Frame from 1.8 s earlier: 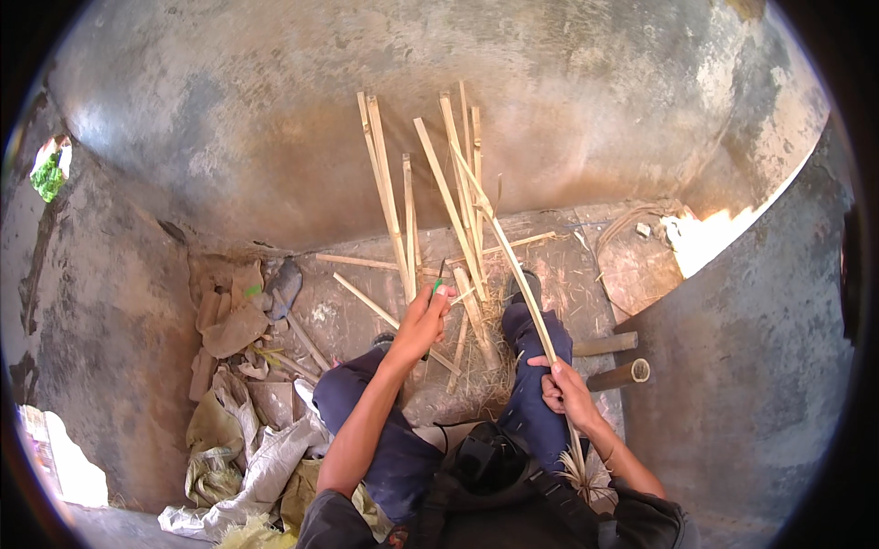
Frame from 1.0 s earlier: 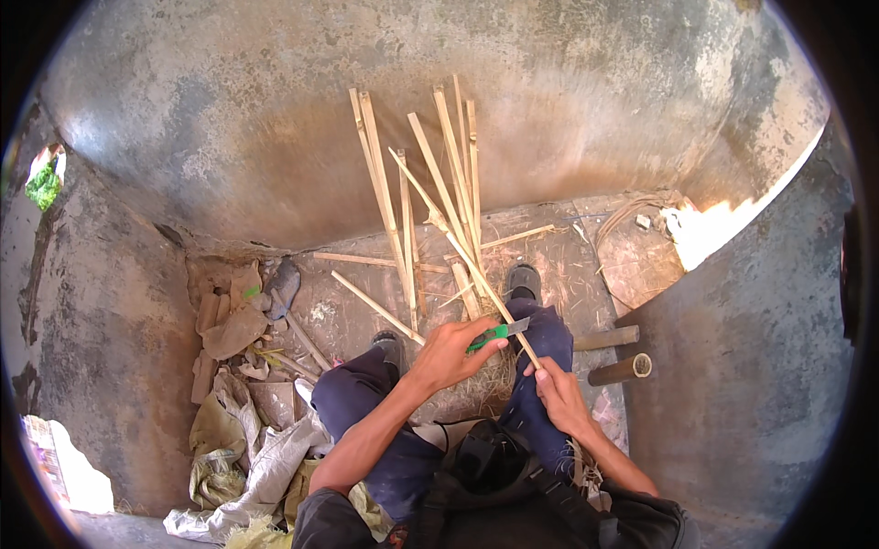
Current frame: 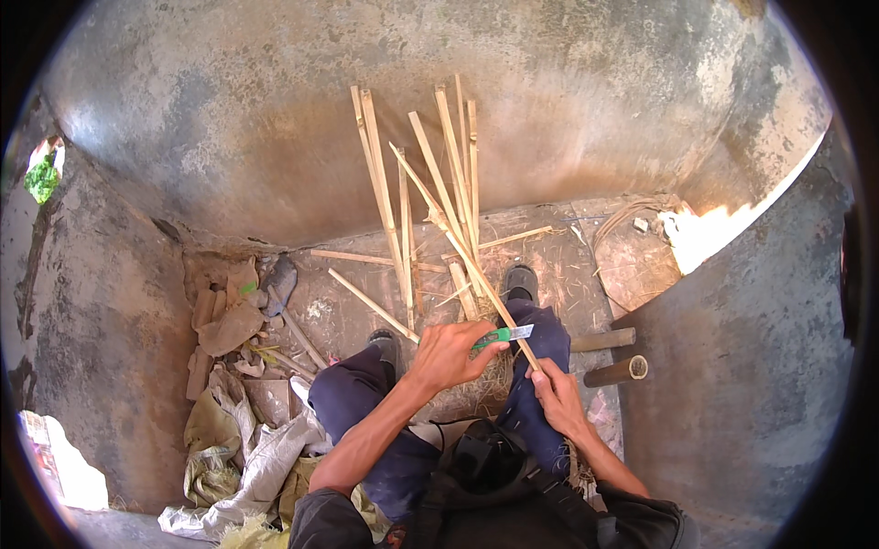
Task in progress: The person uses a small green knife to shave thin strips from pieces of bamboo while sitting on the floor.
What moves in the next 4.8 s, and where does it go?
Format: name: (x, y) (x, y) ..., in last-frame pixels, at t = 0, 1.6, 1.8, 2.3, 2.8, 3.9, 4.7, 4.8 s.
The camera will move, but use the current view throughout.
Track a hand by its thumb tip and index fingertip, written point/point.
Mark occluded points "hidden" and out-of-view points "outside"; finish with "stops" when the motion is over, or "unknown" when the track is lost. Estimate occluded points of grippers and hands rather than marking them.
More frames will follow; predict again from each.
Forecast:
green utility knife: (494, 336) (410, 288) (414, 289) (481, 326) (485, 318) (421, 289) stops
pointed bamboo strip with frayed end: (504, 314) (493, 324) (491, 325) (500, 320) (504, 317) (492, 325) stops
left hand: (506, 347)/(493, 333) (427, 264)/(431, 282) (426, 266)/(437, 286) (492, 338)/(482, 324) (494, 327)/(483, 312) (422, 264)/(433, 290) (443, 277)/(420, 286) (435, 274)/(426, 296)
right hand: (535, 372)/(530, 374) (531, 382)/(524, 391) (530, 381)/(522, 389) (534, 378)/(523, 388) (537, 373)/(525, 386) (534, 383)/(521, 398) stops

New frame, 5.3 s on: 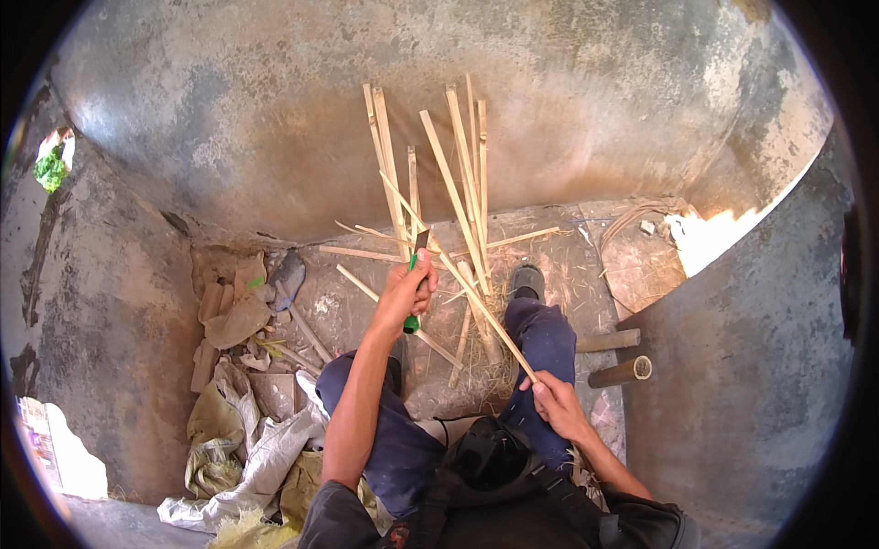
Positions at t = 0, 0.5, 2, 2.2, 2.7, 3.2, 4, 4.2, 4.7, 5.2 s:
green utility knife: (413, 273) (395, 268) (387, 273) (384, 273) (368, 273) (360, 280) (360, 274) (357, 273) (343, 280) (353, 275)
pointed bamboo strip with frayed end: (496, 323) (499, 322) (495, 324) (507, 326) (526, 320) stops
left hand: (423, 249)/(428, 289) (405, 243)/(411, 281) (415, 253)/(393, 261) (418, 260)/(393, 263) (402, 263)/(379, 262) (359, 245)/(366, 262) (401, 260)/(370, 269) (396, 257)/(368, 270) (375, 252)/(350, 268) (373, 248)/(368, 264)
right hand: (534, 383)/(523, 389) (537, 381)/(524, 390) (530, 387)/(522, 384) (531, 387)/(527, 378) (546, 381)/(549, 368) (555, 380)/(559, 364) (564, 374)/(571, 355) (565, 373)/(572, 353) (567, 370)/(574, 351) (556, 372)/(562, 353)

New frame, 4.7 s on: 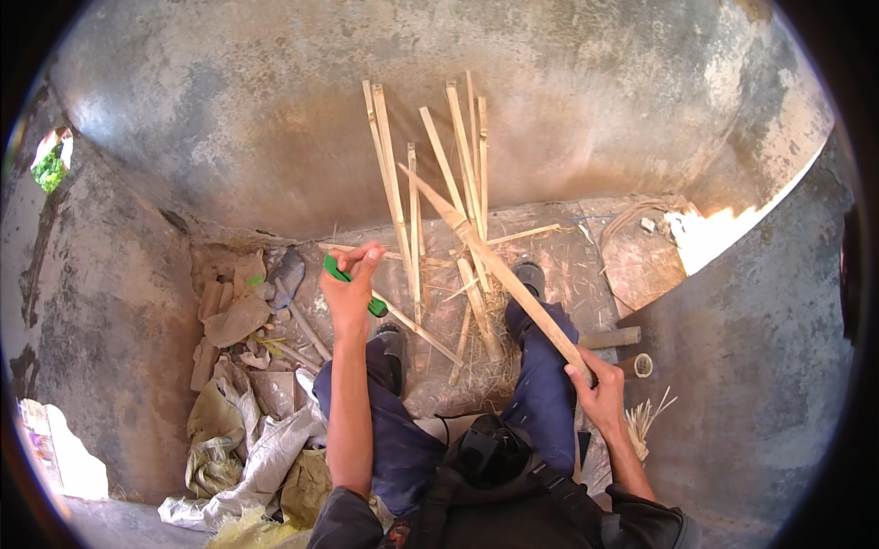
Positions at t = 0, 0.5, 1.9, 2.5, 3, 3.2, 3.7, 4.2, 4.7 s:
green utility knife: (345, 277) (355, 272) (396, 269) (468, 306) (460, 302) (461, 308) (479, 322) (490, 338) (493, 332)
pointed bamboo strip with frayed end: (538, 314) (534, 318) (519, 323) (524, 312) (501, 318) (499, 319) (507, 306) stops
left hand: (377, 249)/(351, 265) (375, 244)/(370, 261) (433, 263)/(410, 262) (481, 311)/(473, 295) (489, 299)/(489, 286) (489, 306)/(486, 290) (497, 329)/(491, 310) (504, 345)/(500, 329) (507, 342)/(495, 327)
right hand: (570, 368)/(576, 349) (558, 370)/(565, 352) (564, 379)/(553, 371) (560, 376)/(555, 372) (542, 384)/(539, 379) (534, 381)/(530, 373) (541, 367)/(528, 360) stops

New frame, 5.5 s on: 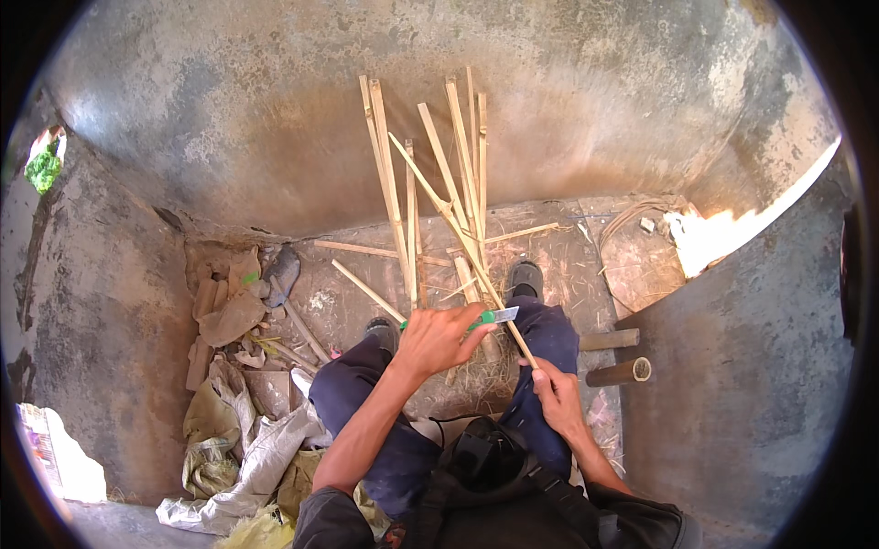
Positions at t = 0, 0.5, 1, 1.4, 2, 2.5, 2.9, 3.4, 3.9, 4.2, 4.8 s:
green utility knife: (477, 320) (426, 270) (402, 256) (404, 271) (363, 269) (375, 272) (371, 280) (345, 277) (376, 276) (385, 276) (385, 280)
pointed bamboo strip with frayed end: (504, 313) (495, 321) (494, 322) (492, 322) (496, 325) (485, 340) (484, 340) (547, 310) (518, 317) (504, 330) (503, 333)
left hand: (491, 329)/(481, 310) (452, 283)/(440, 273) (423, 254)/(410, 253) (420, 255)/(427, 274) (384, 241)/(386, 271) (408, 263)/(406, 268) (398, 271)/(397, 287) (371, 265)/(383, 269) (409, 261)/(409, 251) (412, 252)/(419, 254) (421, 268)/(418, 267)
right hand: (536, 369)/(524, 360) (535, 376)/(524, 366) (532, 379)/(522, 367) (534, 378)/(520, 371) (530, 383)/(527, 369) (522, 388)/(523, 371) (525, 387)/(526, 369) (566, 360)/(549, 353) (548, 375)/(545, 361) (542, 379)/(541, 363) (538, 380)/(540, 362)

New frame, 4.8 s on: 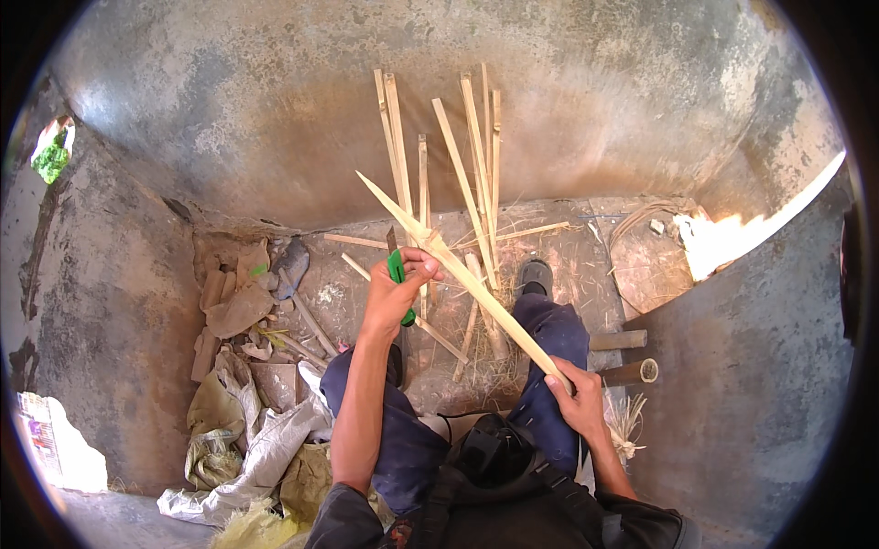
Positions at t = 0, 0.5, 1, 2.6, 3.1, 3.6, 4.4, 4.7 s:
green utility knife: (398, 273) (398, 269) (413, 271) (479, 301) (428, 256) (421, 250) (394, 256) (402, 255)
left hand: (435, 262)/(432, 262) (434, 265)/(431, 256) (451, 266)/(444, 255) (496, 305)/(484, 293) (444, 254)/(431, 249) (434, 244)/(422, 242) (435, 247)/(417, 229) (423, 239)/(416, 238)

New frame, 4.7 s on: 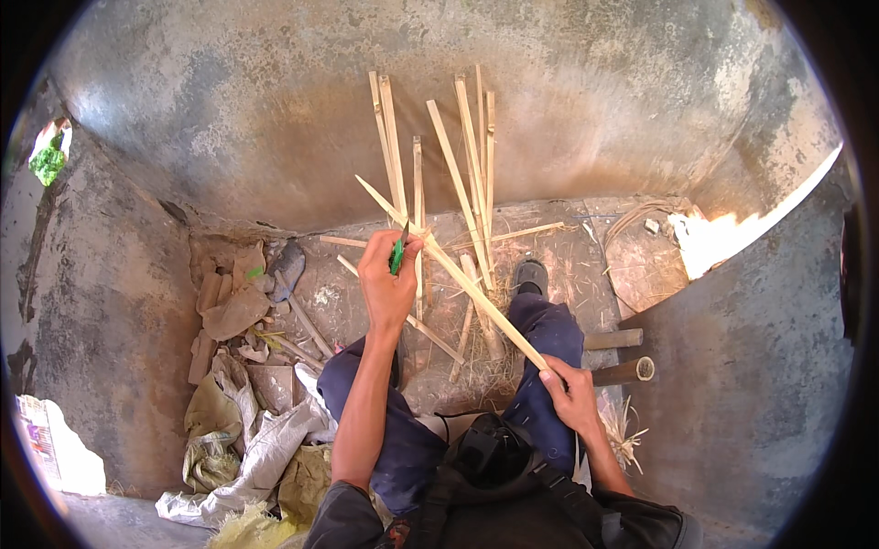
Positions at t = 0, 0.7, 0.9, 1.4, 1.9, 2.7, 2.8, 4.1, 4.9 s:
green utility knife: (397, 255) (381, 257) (412, 272) (485, 305) (505, 315) (431, 248) (428, 251) (427, 253) (487, 301)
pointed bamboo strip with frayed end: (504, 325) (526, 315) (524, 319) (528, 314) (528, 318) (516, 317) stops
left hand: (417, 239)/(410, 238) (410, 248)/(398, 242) (436, 281)/(413, 265) (492, 312)/(490, 297) (511, 325)/(500, 313) (444, 250)/(431, 251) (443, 252)/(429, 254) (439, 252)/(422, 254) (495, 308)/(483, 296)
right hand: (544, 372)/(541, 358) (551, 368)/(544, 356) (550, 368)/(543, 356) (555, 358)/(538, 352) (555, 356)/(539, 350) (551, 364)/(542, 353) stops

